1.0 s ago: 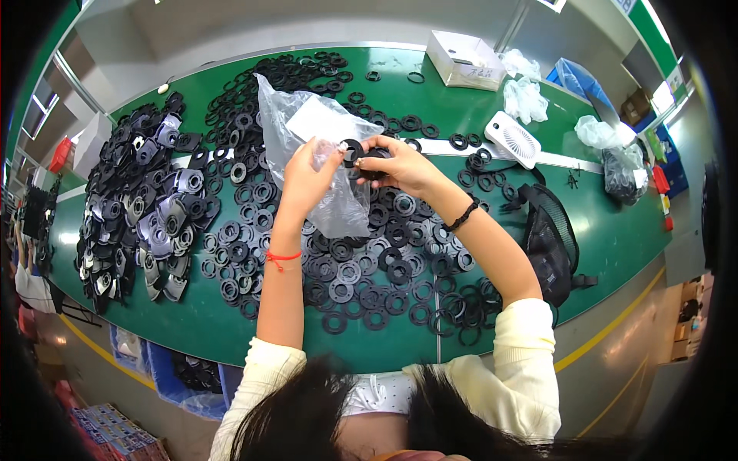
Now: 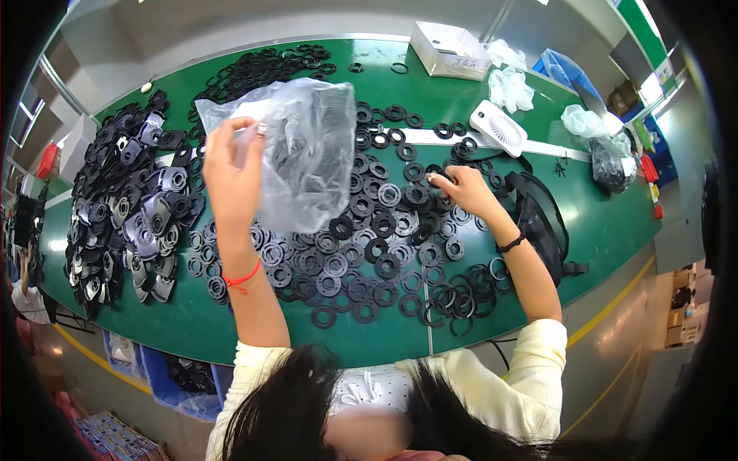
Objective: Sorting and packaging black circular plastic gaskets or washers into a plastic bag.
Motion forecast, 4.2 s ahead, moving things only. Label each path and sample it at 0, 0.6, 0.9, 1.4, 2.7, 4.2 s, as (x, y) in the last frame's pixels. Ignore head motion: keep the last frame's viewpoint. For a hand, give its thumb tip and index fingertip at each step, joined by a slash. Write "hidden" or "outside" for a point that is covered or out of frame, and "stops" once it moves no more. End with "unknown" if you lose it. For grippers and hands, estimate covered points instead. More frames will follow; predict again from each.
clear plastic bag: (294, 152) (254, 161) (254, 164) stops
left hand: (260, 134)/(252, 126) (199, 139)/(206, 133) (197, 140)/(205, 135) (193, 142)/(202, 138) (191, 138)/(198, 136) (200, 137)/(203, 139)
right hand: (429, 177)/(451, 191) (461, 190)/(458, 178) (455, 201)/(453, 191) (460, 171)/(462, 169) (479, 260)/(486, 259) (432, 224)/(433, 207)

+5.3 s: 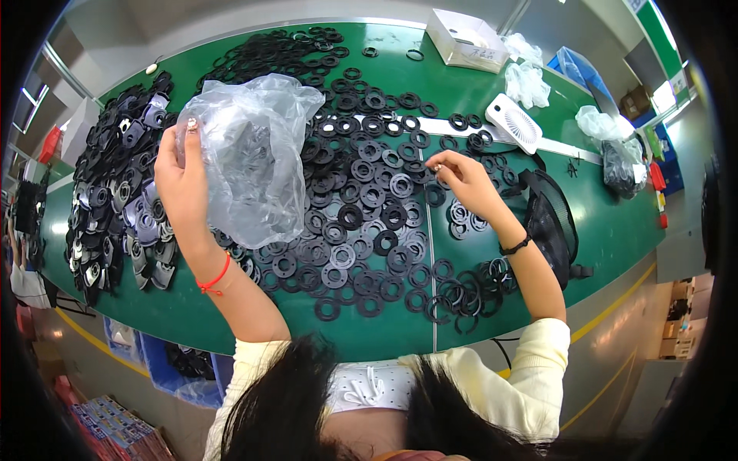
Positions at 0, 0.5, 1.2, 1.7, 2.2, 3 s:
clear plastic bag: (254, 158) (230, 168) (221, 172) (223, 173) (215, 176) (216, 177)
thin black plastic ring: hidden hidden hidden (434, 134) (472, 257) hidden
left hand: (190, 126)/(195, 128) (164, 140)/(171, 140) (153, 147)/(162, 146) (155, 146)/(163, 146) (147, 149)/(156, 149) (147, 154)/(154, 146)
right hand: (439, 170)/(430, 164) (382, 131)/(381, 121) (381, 161)/(390, 155) (410, 116)/(416, 127) (467, 250)/(465, 251) (404, 214)/(401, 198)

